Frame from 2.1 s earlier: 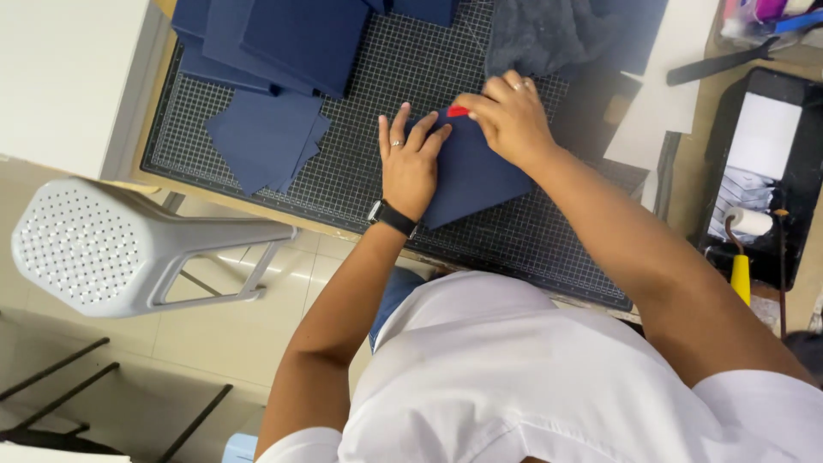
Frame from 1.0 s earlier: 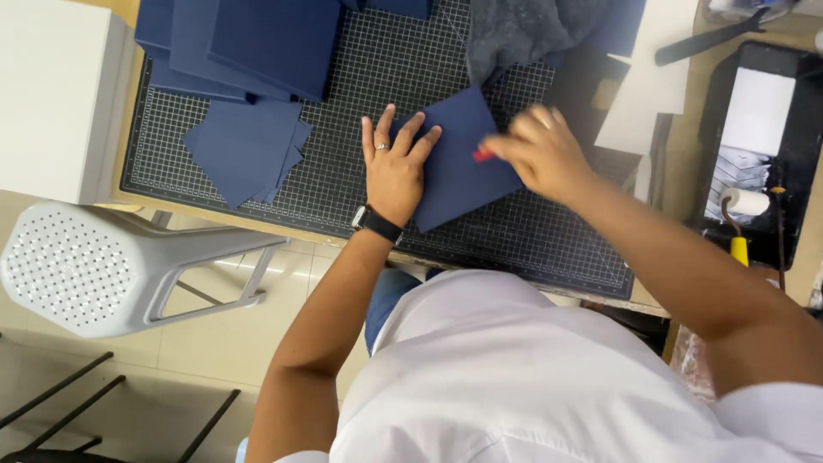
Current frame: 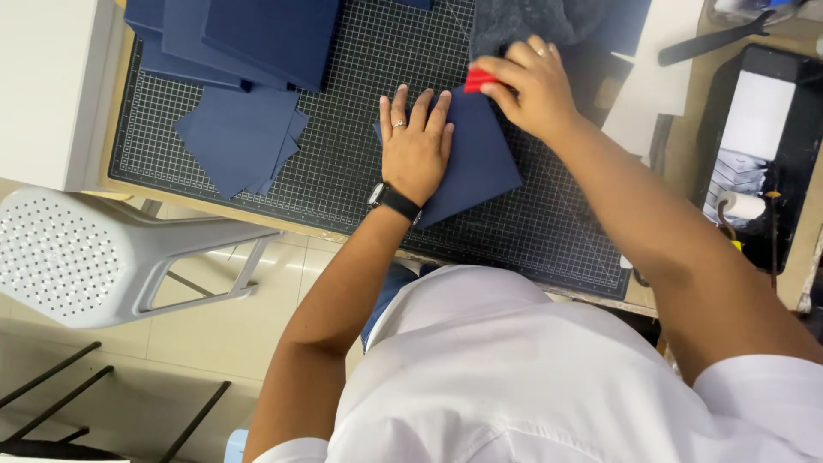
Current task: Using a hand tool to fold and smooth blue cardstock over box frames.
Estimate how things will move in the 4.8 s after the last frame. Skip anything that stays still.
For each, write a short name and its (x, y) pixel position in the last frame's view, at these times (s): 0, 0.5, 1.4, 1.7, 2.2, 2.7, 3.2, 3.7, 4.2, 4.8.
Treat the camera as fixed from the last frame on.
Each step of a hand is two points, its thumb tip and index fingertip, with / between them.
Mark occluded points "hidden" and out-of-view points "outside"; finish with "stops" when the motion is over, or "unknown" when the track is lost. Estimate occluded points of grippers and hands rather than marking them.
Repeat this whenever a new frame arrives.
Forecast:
red plastic squeegee: (481, 81) (477, 82) (491, 115) (486, 136) (465, 133) (476, 170) (503, 180) (490, 137) (523, 169) (542, 178)
right hand: (481, 83)/(476, 65) (475, 84)/(470, 65) (493, 116)/(486, 100) (496, 136)/(484, 122) (472, 130)/(466, 123) (492, 160)/(476, 162) (513, 172)/(502, 173) (500, 134)/(495, 129) (530, 170)/(523, 159) (541, 183)/(529, 163)

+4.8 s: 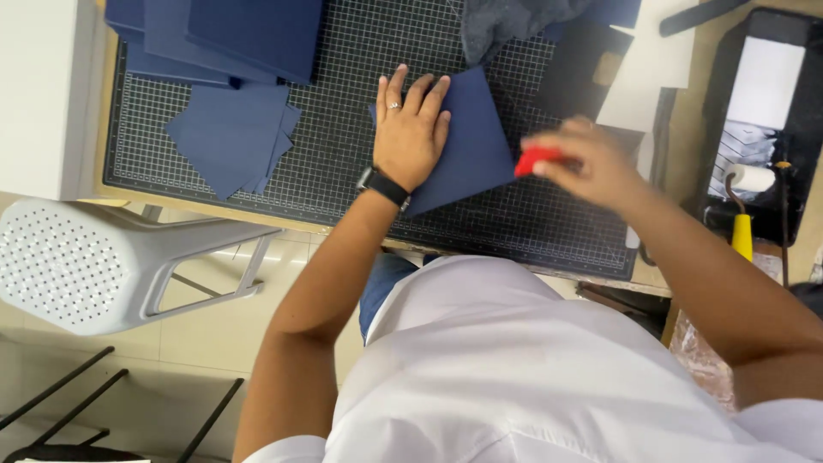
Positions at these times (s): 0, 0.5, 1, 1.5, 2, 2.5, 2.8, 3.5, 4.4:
blue cardstock-covered box with cream interior: (445, 143) (397, 157) stops
red plastic squeegee: (540, 161) (495, 181) (398, 79) (399, 85) (433, 131) (466, 172) (457, 181) (415, 195) (397, 230)
left hand: (448, 112)/(447, 78) (416, 101)/(393, 52) (386, 101)/(372, 101) stops
right hand: (539, 166)/(526, 146) (488, 191)/(473, 163) (396, 80)/(390, 69) (399, 88)/(393, 73) (442, 124)/(436, 126) (474, 158)/(464, 165) (465, 163)/(453, 173) (417, 181)/(410, 187) (403, 213)/(392, 224)

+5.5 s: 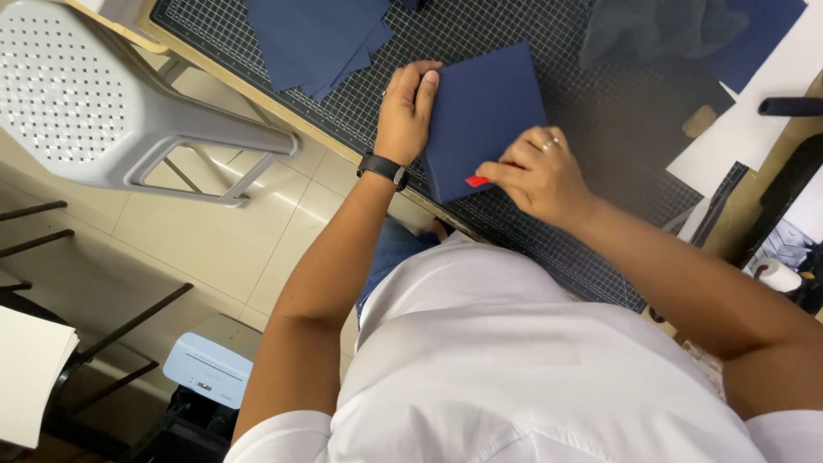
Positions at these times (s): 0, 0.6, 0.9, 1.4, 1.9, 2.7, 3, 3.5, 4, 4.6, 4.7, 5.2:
blue cardstock-covered box with cream interior: (486, 123) (478, 125) (478, 124) (478, 128) (477, 132) (477, 137) (478, 136) (486, 143) (485, 162) (481, 160) stops
red plastic squeegee: (478, 180) (429, 92) (438, 170) (428, 151) (450, 182) (422, 71) (416, 60) (558, 190) (557, 160) (454, 153) (509, 87) (544, 113)
left hand: (432, 75)/(442, 66) (427, 70)/(439, 82) (429, 74)/(439, 79) (428, 74)/(439, 81) (431, 77)/(442, 90) (428, 139)/(427, 90) (427, 137)/(421, 79) (442, 87)/(443, 83) (458, 127)/(454, 101) (452, 135)/(437, 103) (446, 132)/(437, 104) (457, 144)/(445, 108)
right hand: (494, 166)/(480, 172) (431, 86)/(429, 83) (457, 154)/(443, 157) (444, 136)/(435, 137) (470, 178)/(457, 172) (425, 79)/(430, 57) (425, 77)/(432, 44) (552, 172)/(570, 168) (549, 163)/(576, 139) (458, 163)/(466, 143) (507, 93)/(521, 74) (535, 112)/(562, 90)

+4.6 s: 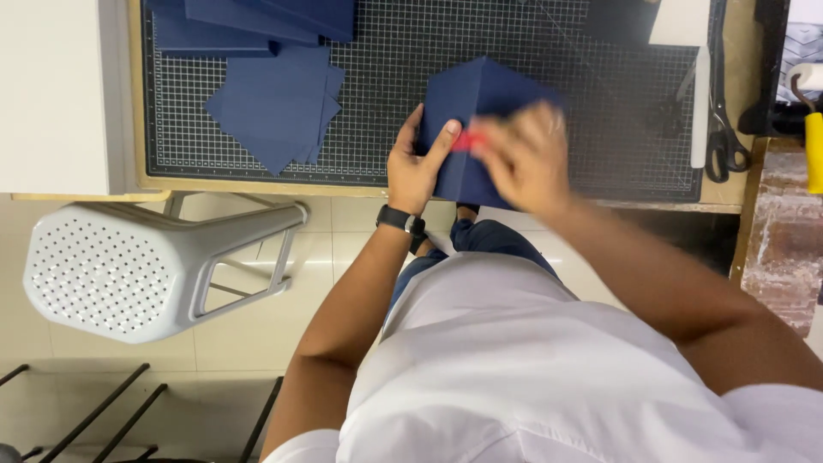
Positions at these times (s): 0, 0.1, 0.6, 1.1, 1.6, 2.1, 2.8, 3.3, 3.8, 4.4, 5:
blue cardstock-covered box with cream interior: (489, 132) (484, 138) (490, 137) (467, 135) (453, 124) (454, 122) (456, 121) (494, 106) (461, 134) (456, 134) (453, 134)
red plastic squeegee: (468, 140) (485, 57) (530, 61) (536, 63) (518, 98) (521, 75) (520, 197) (550, 134) (518, 152) (529, 72) (524, 64)
left hand: (454, 126)/(422, 107) (448, 126)/(422, 108) (467, 131)/(434, 107) (472, 144)/(434, 101) (461, 133)/(394, 73) (461, 131)/(398, 70) (461, 128)/(401, 69) (464, 155)/(458, 128) (475, 135)/(410, 61) (470, 137)/(408, 60) (467, 137)/(406, 61)
right hand: (475, 147)/(474, 126) (488, 63)/(490, 40) (522, 64)/(535, 32) (527, 67)/(540, 39) (513, 106)/(517, 91) (516, 83)/(518, 68) (518, 201)/(520, 189) (554, 124)/(557, 106) (518, 156)/(517, 144) (526, 80)/(528, 66) (522, 68)/(526, 50)

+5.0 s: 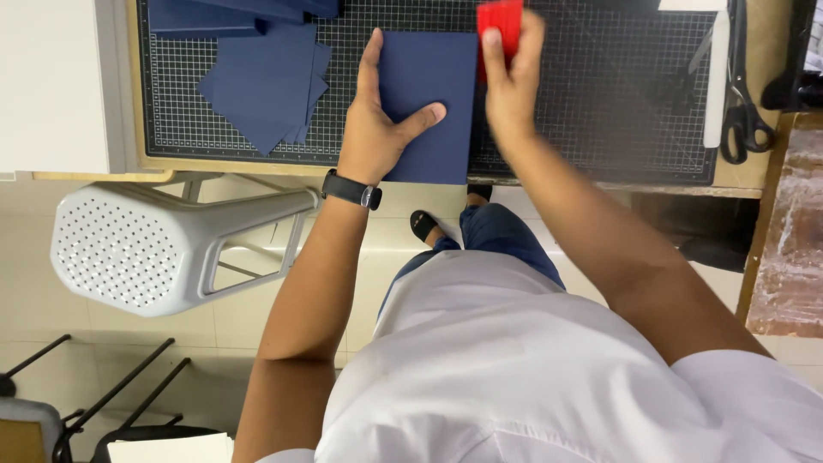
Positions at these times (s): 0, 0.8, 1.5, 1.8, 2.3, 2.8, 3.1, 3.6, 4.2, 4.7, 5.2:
blue cardstock-covered box with cream interior: (426, 108) (426, 106) (432, 113) (425, 111) (425, 109) (424, 111) (417, 104) (418, 103) (416, 102) (416, 98) (440, 79)
red plastic squeegee: (499, 31) (465, 204) (491, 138) (484, 115) (488, 113) (483, 164) (490, 153) (471, 178) (494, 35) outside (534, 17)
left hand: (440, 111)/(373, 31) (440, 104)/(372, 32) (398, 154)/(396, 97) (446, 112)/(375, 40) (445, 107)/(376, 39) (443, 108)/(373, 40) (437, 99)/(365, 35) (436, 98)/(366, 34) (435, 98)/(366, 34) (431, 93)/(374, 39) (431, 155)/(418, 113)
right hand: (494, 36)/(502, 16) (469, 203)/(471, 195) (498, 123)/(498, 117) (486, 111)/(487, 98) (483, 112)/(480, 99) (476, 158)/(467, 152) (477, 135)/(469, 129) (469, 172)/(470, 164) (475, 22)/(484, 16) outside (508, 49)/(514, 44)

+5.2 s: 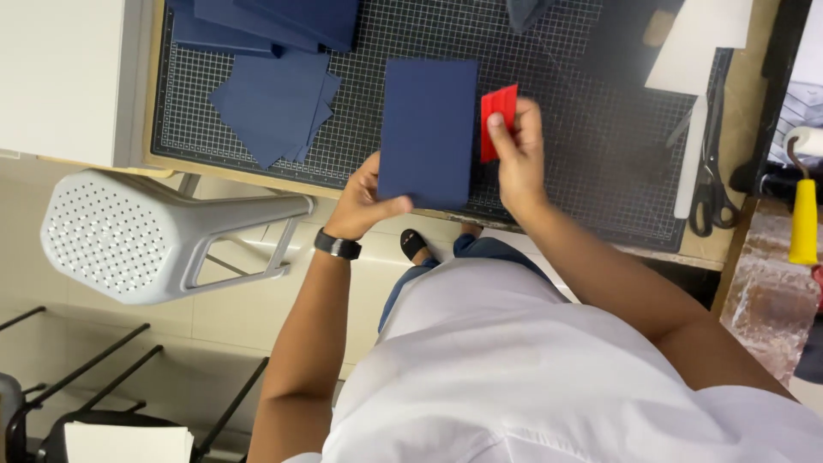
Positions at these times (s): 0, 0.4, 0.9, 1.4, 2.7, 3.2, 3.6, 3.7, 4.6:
blue cardstock-covered box with cream interior: (430, 132) (431, 141) (441, 123) (454, 109) (445, 110) (445, 88) (491, 107) (490, 100) (450, 85)
red plastic squeegee: (498, 120) (488, 116) (534, 130) (568, 109) (578, 109) (578, 109) (578, 109) (578, 109) hidden
gray cloth: (527, 13) (527, 13) (527, 13) (527, 13) outside outside outside outside outside
left hand: (413, 200)/(406, 160) (433, 151)/(390, 91) (448, 134)/(422, 83) (391, 65)/(397, 38) (537, 90)/(479, 76) (489, 104)/(475, 47) (462, 142)/(448, 80) (458, 132)/(441, 74) (475, 160)/(500, 124)
right hand: (494, 114)/(501, 110) (490, 133)/(486, 126) (549, 135)/(560, 124) (575, 124)/(590, 96) (534, 6)/outside (492, 97)/(473, 33) (475, 8)/outside (480, 19)/(476, 10) (656, 20)/outside

